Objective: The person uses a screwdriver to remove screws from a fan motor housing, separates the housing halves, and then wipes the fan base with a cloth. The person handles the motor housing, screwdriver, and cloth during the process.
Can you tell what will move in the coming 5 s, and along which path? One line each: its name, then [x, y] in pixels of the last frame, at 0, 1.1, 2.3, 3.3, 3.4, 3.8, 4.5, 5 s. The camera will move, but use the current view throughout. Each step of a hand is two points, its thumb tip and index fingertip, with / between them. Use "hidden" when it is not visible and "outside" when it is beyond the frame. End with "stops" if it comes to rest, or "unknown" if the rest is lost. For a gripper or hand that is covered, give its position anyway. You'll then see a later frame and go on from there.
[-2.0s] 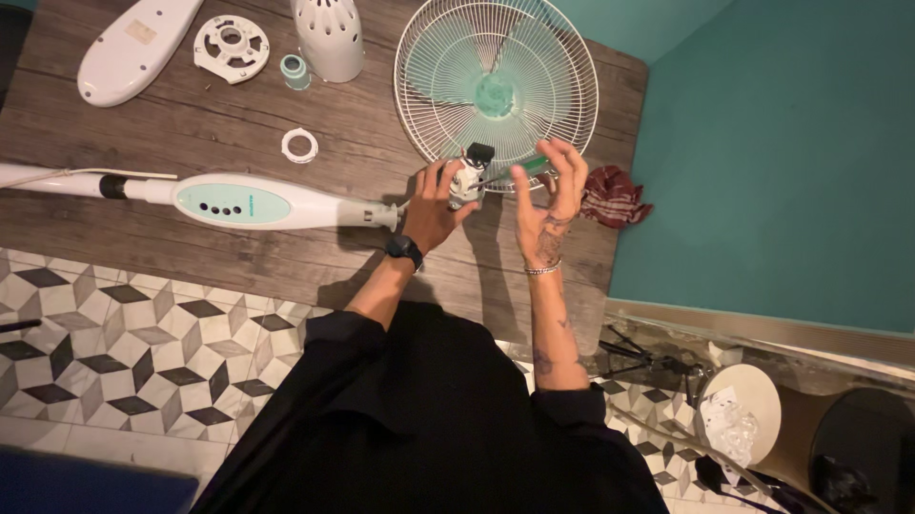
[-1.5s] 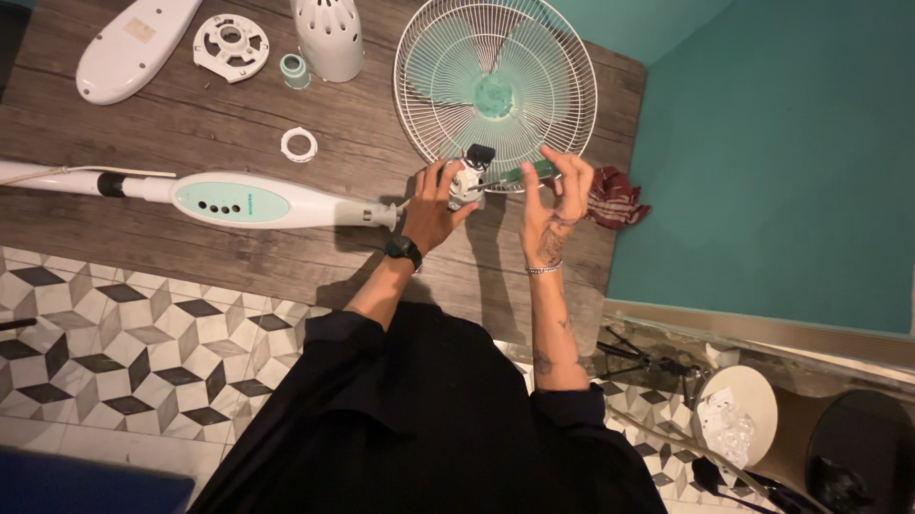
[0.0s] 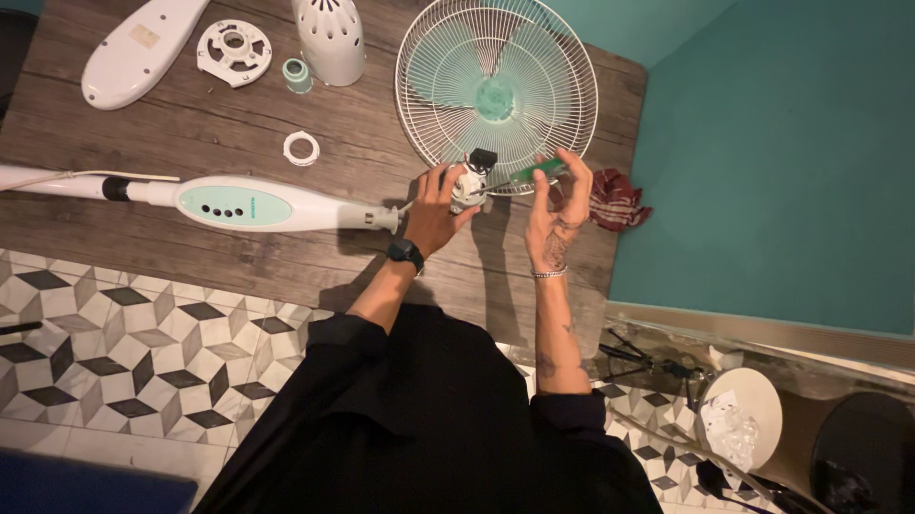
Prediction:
green-handled screwdriver: [529, 173] [493, 210] [555, 197] [528, 219] [528, 220] [528, 218] [531, 216] [533, 207]
round metal fan motor: [466, 190] [461, 189] [461, 202] [478, 233] [478, 234] [478, 233] [479, 224] [478, 222]
white gearbox with black capacitor: [475, 174] [471, 172] [470, 199] [493, 241] [493, 242] [493, 241] [492, 230] [491, 226]
left hand: [475, 210]/[461, 167] [467, 209]/[459, 164] [474, 225]/[443, 168] [481, 259]/[475, 207] [482, 256]/[476, 205] [481, 257]/[477, 206] [481, 248]/[473, 196] [482, 246]/[473, 196]
right hand: [538, 173]/[560, 150] [468, 199]/[475, 191] [560, 175]/[568, 158] [540, 214]/[559, 201] [539, 214]/[559, 200] [541, 214]/[559, 199] [547, 214]/[580, 206] [553, 204]/[579, 206]

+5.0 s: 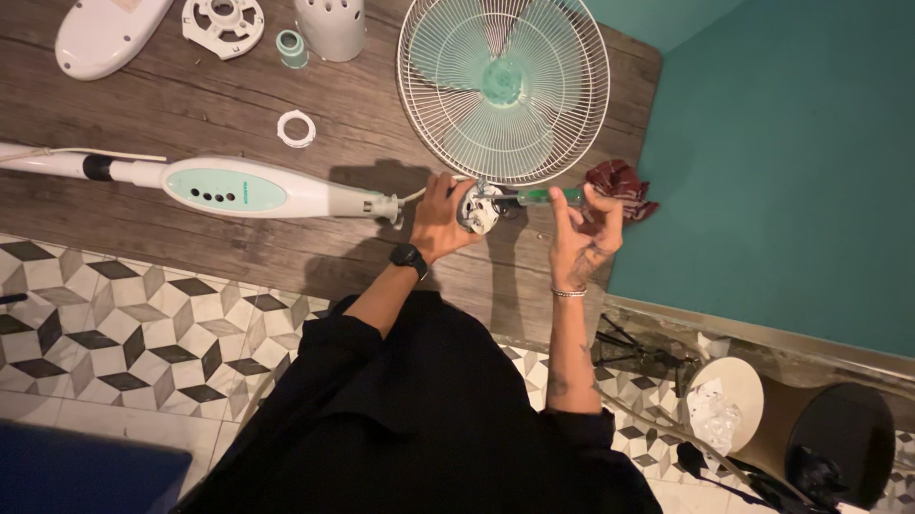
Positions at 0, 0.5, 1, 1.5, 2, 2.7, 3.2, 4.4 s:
green-handled screwdriver: [535, 197] [535, 186] [531, 176] stops
right hand: [556, 195]/[583, 198] [543, 180]/[570, 171] [525, 181]/[558, 157] [532, 168]/[563, 149] [546, 171]/[568, 148] [539, 173]/[561, 154] [545, 175]/[582, 147] [550, 175]/[580, 145]

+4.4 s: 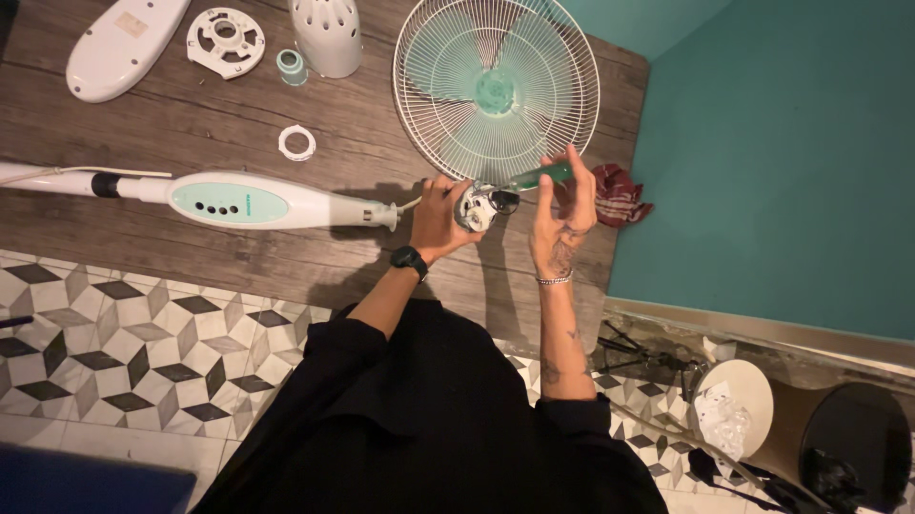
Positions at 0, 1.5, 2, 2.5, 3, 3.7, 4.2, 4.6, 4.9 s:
green-handled screwdriver: [526, 180] [522, 173] [524, 171] [601, 170] [514, 209] [515, 204] [520, 201] stops
right hand: [543, 178]/[570, 148] [530, 171]/[552, 147] [535, 173]/[556, 141] [619, 166]/[648, 141] [481, 223]/[490, 181] [479, 220]/[481, 185] [485, 214]/[493, 180] [479, 207]/[495, 177] [483, 205]/[496, 175]

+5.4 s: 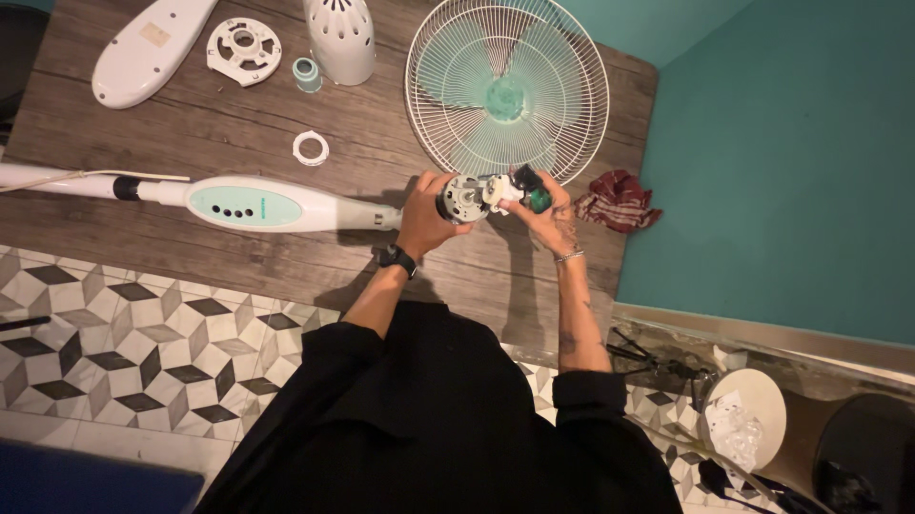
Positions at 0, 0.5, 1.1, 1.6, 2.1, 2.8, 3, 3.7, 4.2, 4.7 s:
green-handled screwdriver: [539, 201] [554, 208] [556, 227] [532, 242] [527, 239] [538, 243] [569, 240] [563, 213] [562, 214] [555, 220]
round metal fan motor: [462, 198] [461, 199] [441, 194] [436, 193] [441, 196] [454, 199] [455, 198] [465, 187] [472, 208] [467, 235]
white gearbox with black capacitor: [509, 187] [529, 190] [530, 216] [506, 234] stops
left hand: [471, 222]/[457, 177] [468, 225]/[456, 179] [445, 221]/[443, 174] [441, 219]/[438, 170] [446, 225]/[444, 176] [458, 226]/[455, 175] [457, 229]/[454, 172] [462, 217]/[454, 162] [470, 234]/[462, 181] [457, 263]/[445, 207]
right hand: [501, 204]/[512, 173] [517, 203]/[533, 177] [521, 232]/[529, 204] [498, 249]/[508, 228] [498, 240]/[508, 226] [507, 255]/[526, 225] [549, 238]/[563, 221] [591, 201]/[595, 199] [589, 203]/[597, 202] [578, 214]/[588, 211]

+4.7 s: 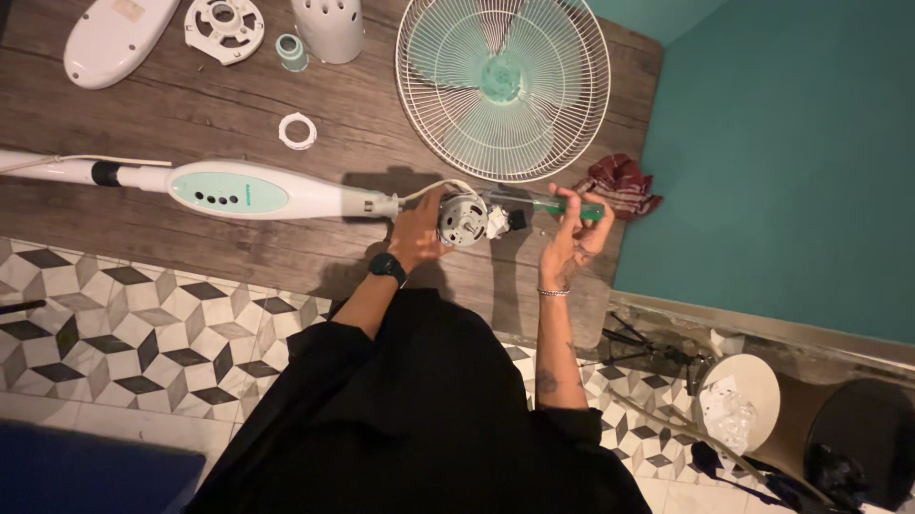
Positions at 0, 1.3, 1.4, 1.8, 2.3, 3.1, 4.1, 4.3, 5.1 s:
green-handled screwdriver: [552, 206] [539, 209] [537, 208] [533, 209] [541, 209] [535, 209] [528, 157] [526, 155] [509, 156]
round metal fan motor: [462, 218] [460, 217] [459, 219] [458, 215] [466, 217] [467, 219] [465, 193] stops
left hand: [451, 247]/[439, 189] [446, 245]/[440, 188] [445, 246]/[439, 188] [447, 244]/[450, 183] [463, 245]/[462, 189] [464, 245]/[462, 189] [469, 224]/[452, 165] stops
right hand: [575, 200]/[586, 196] [560, 202]/[571, 199] [556, 203]/[568, 200] [550, 201]/[564, 199] [559, 203]/[574, 200] [550, 203]/[566, 202] [517, 153]/[547, 144] [514, 152]/[542, 139] [543, 126]/[525, 156]

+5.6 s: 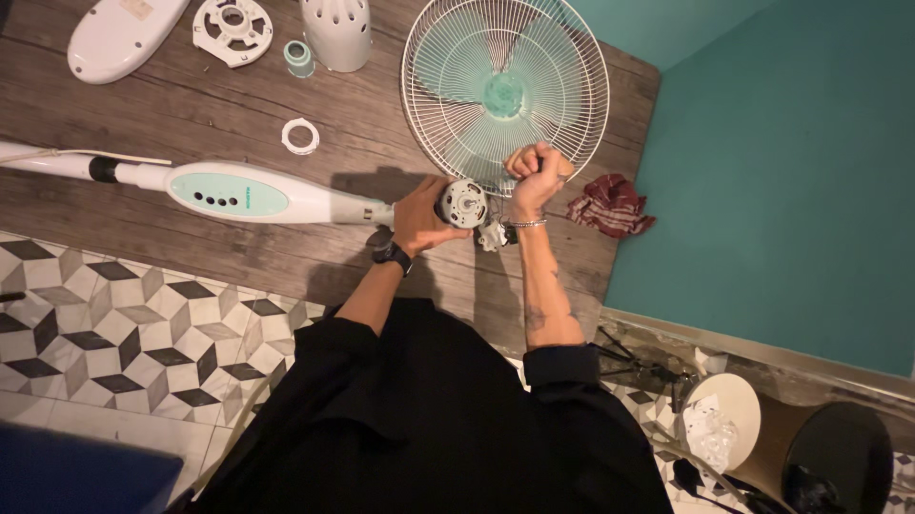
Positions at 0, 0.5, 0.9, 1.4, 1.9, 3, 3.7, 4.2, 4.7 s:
green-handled screwdriver: [520, 170] [520, 166] [531, 163] [533, 172] [515, 171] [517, 176] [514, 201] [523, 211] [549, 231]
round metal fan motor: [462, 204] [463, 202] [475, 212] [471, 209] [465, 214] [456, 206] [454, 243] [454, 247] [459, 234]
left hand: [468, 235]/[451, 183] [469, 235]/[453, 176] [470, 237]/[476, 185] [472, 244]/[464, 176] [462, 245]/[458, 189] [469, 236]/[450, 180] [452, 275]/[451, 210] [453, 277]/[451, 213] [460, 261]/[452, 201]
right hand: [546, 143]/[537, 169] [544, 136]/[532, 151] [532, 127]/[526, 151] [569, 134]/[554, 157] [530, 135]/[527, 155] [538, 139]/[530, 176] [522, 184]/[542, 175] [528, 210]/[548, 187] [563, 232]/[597, 223]

